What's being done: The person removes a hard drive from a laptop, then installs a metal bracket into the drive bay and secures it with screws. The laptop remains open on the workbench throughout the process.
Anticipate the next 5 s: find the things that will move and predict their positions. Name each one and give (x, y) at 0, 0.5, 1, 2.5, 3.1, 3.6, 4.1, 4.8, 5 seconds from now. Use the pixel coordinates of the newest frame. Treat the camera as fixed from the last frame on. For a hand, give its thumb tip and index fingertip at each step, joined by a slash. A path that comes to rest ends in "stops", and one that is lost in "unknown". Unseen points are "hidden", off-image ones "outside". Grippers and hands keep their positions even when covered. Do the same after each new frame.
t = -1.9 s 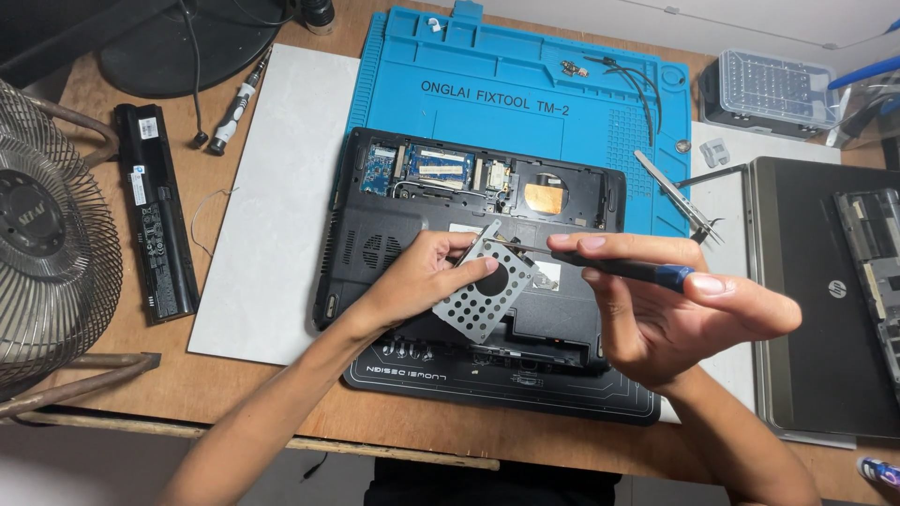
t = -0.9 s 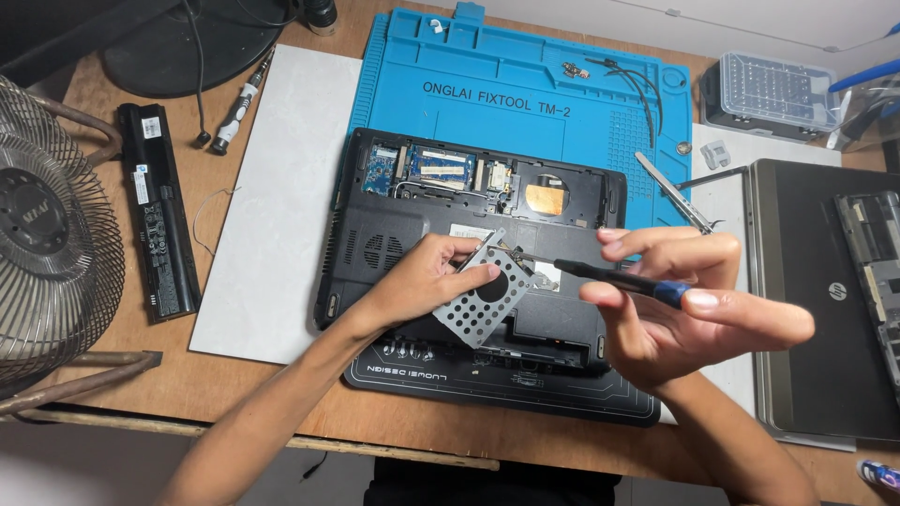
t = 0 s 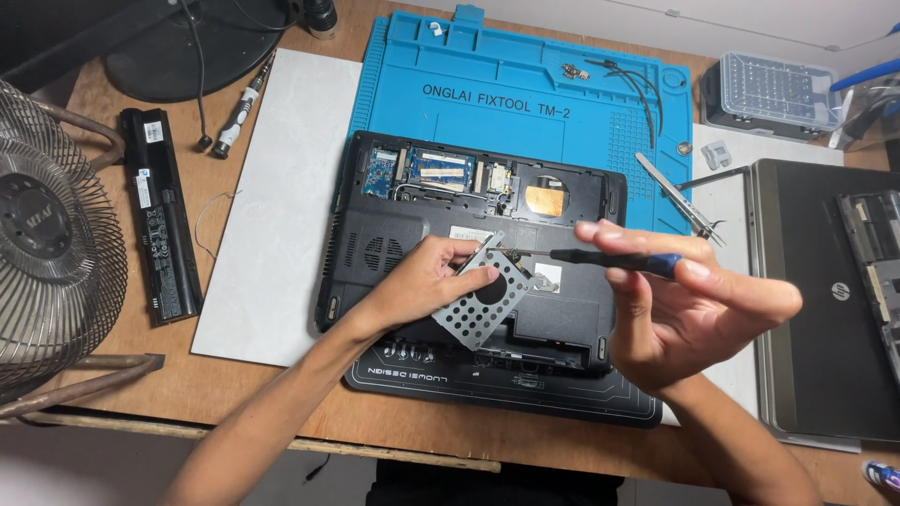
perforated metal drive bracket: (482, 295) (481, 294) (481, 292) (481, 291) (482, 286) (483, 285) (475, 257) stops
black screwdriver with blue cap: (591, 257) (595, 266) (587, 261) (590, 270) (583, 262) (583, 280) (664, 247) (626, 245) (625, 249)
left hand: (499, 274)/(484, 290) (499, 273)/(463, 288) (498, 268)/(498, 252) (499, 268)/(509, 264) (500, 264)/(513, 250) (502, 271)/(511, 259) (482, 241)/(457, 231) (485, 250)/(475, 224) (485, 250)/(474, 225)
right hand: (628, 270)/(699, 276) (597, 296)/(704, 286) (589, 267)/(686, 280) (580, 268)/(583, 271) (584, 265)/(674, 284) (567, 276)/(682, 318) (668, 246)/(774, 282) (642, 247)/(730, 284) (642, 256)/(732, 291)

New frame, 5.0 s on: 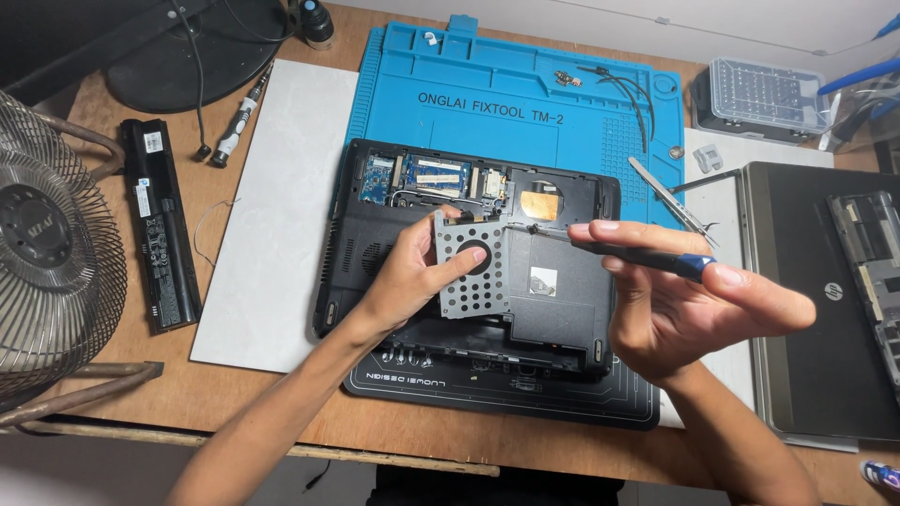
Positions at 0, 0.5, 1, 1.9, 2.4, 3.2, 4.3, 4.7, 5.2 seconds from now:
perforated metal drive bracket: (471, 266) (473, 268) (474, 268) (470, 261) (461, 223) (455, 219) stops
black screwdriver with blue cap: (612, 249) (617, 246) (610, 249) (589, 254) (609, 263) (587, 256) (612, 250) (564, 285) (545, 296)
left hand: (479, 253)/(469, 229) (481, 255)/(470, 231) (482, 255)/(470, 233) (479, 249)/(466, 230) (470, 235)/(452, 193) (464, 232)/(439, 182) (456, 222)/(433, 182) stops
right hand: (629, 256)/(713, 288) (634, 248)/(718, 280) (628, 249)/(697, 288) (597, 252)/(686, 293) (624, 275)/(718, 299) (597, 259)/(667, 285) (628, 247)/(723, 266) (577, 282)/(650, 310) (556, 291)/(625, 333)

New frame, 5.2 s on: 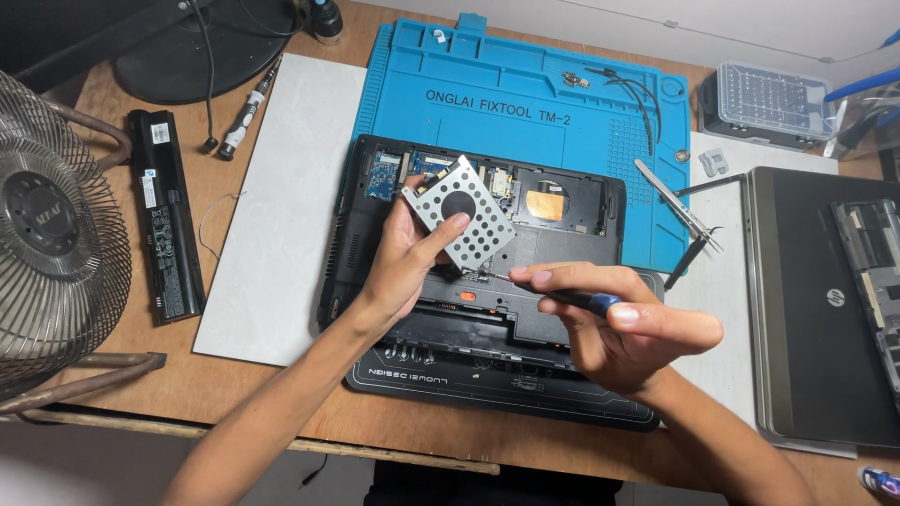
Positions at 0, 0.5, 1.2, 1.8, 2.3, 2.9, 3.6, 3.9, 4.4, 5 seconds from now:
perforated metal drive bracket: (460, 215) (458, 213) (458, 207) (557, 174) (566, 176) (572, 183) (563, 195) stops
black screwdriver with blue cap: (554, 292) (559, 302) (513, 239) (607, 161) (612, 163) stops
left hand: (463, 219)/(444, 181) (459, 214)/(441, 181) (436, 201)/(435, 182) (518, 162)/(519, 157) (532, 173)/(524, 169) (525, 177)/(525, 185) (524, 190)/(523, 199) (522, 189)/(521, 194) (526, 188)/(526, 195) (532, 182)/(526, 188)
right hand: (564, 288)/(635, 330) (549, 308)/(610, 321) (469, 280)/(506, 194) (579, 235)/(591, 157) (587, 226)/(597, 156) (593, 231)/(604, 159) (594, 210)/(597, 166) (594, 208)/(600, 175) (607, 186)/(593, 177) (609, 182)/(599, 180)

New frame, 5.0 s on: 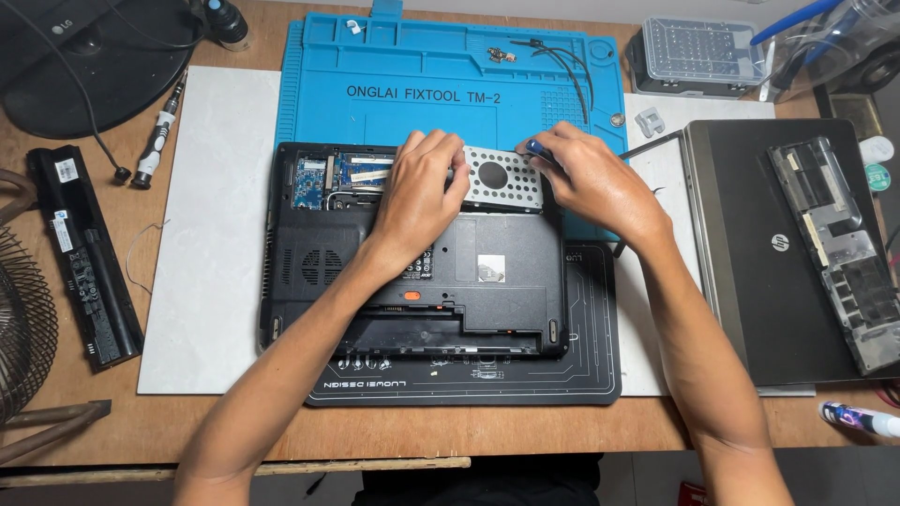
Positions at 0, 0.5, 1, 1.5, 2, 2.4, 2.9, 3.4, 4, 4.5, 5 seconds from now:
black screwdriver with blue cap: (540, 149) (539, 154) (536, 158) (536, 157) (554, 149) (631, 143) (611, 145) (621, 144) (619, 154) (618, 154) (615, 162)
left hand: (463, 172)/(457, 179) (466, 174)/(464, 181) (462, 176)/(459, 185) (465, 179)/(461, 186) (457, 181)/(452, 175) (462, 176)/(455, 163) (461, 177)/(455, 167) (536, 243)/(543, 180) (537, 255)/(542, 189) stops
right hand: (537, 162)/(529, 161) (517, 204)/(524, 155) (516, 215)/(521, 153) (518, 204)/(523, 155) (547, 167)/(549, 171) (711, 99)/(631, 170) (667, 95)/(625, 169) (692, 87)/(634, 165) (675, 109)/(631, 172) (678, 108)/(638, 176) (688, 113)/(641, 177)

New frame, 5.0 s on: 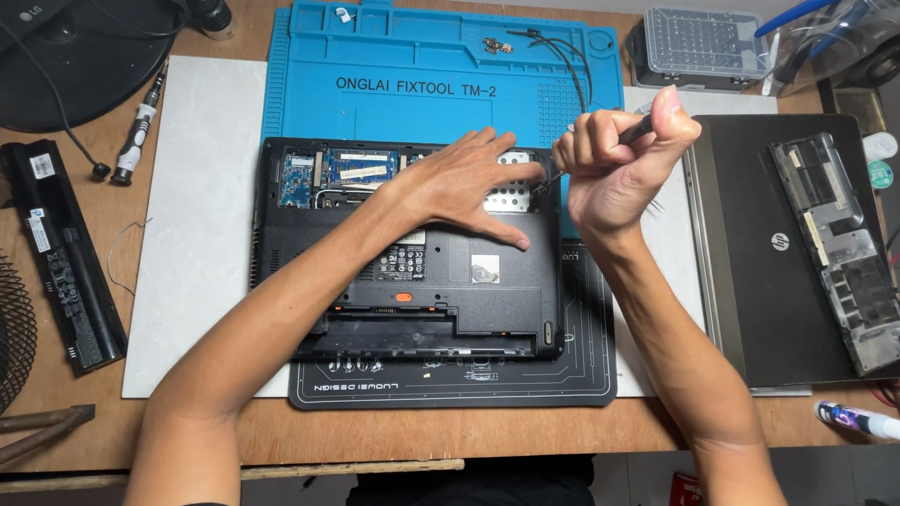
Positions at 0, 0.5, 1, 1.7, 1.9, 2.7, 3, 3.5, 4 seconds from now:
black screwdriver with blue cap: (598, 152) (611, 144) (630, 161) (578, 112) (564, 113) (475, 185) (462, 194) (540, 133) (550, 126)
left hand: (522, 252)/(534, 183) (486, 213)/(499, 155) (519, 204)/(518, 195) (468, 162)/(467, 173) (460, 165)/(452, 177) (376, 188)/(375, 187) (386, 203)/(395, 194) (402, 200)/(396, 196) (401, 176)/(395, 181)
right hand: (670, 101)/(624, 168) (731, 70)/(654, 153) (766, 86)/(679, 174) (579, 102)/(591, 73) (581, 98)/(601, 76) (488, 173)/(500, 156) (472, 187)/(482, 166) (572, 116)/(597, 104) (586, 106)/(613, 93)

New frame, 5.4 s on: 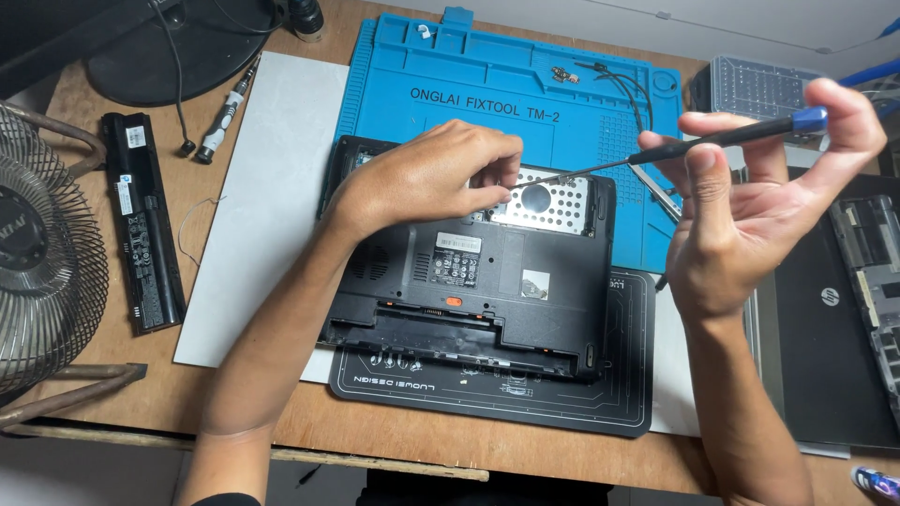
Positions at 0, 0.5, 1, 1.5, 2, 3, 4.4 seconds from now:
black screwdriver with blue cap: (669, 152) (572, 189) (564, 197) (565, 195) (560, 171) (667, 155) (691, 161)
left hand: (503, 193)/(500, 192) (510, 187)/(508, 160) (508, 186)/(506, 160) (509, 186)/(507, 160) (508, 201)/(515, 172) (520, 193)/(512, 195) (533, 184)/(520, 189)
right hand: (707, 135)/(812, 105) (582, 194)/(628, 175) (574, 202)/(615, 191) (556, 195)/(617, 181) (566, 173)/(619, 141) (686, 141)/(805, 136) (705, 136)/(853, 152)

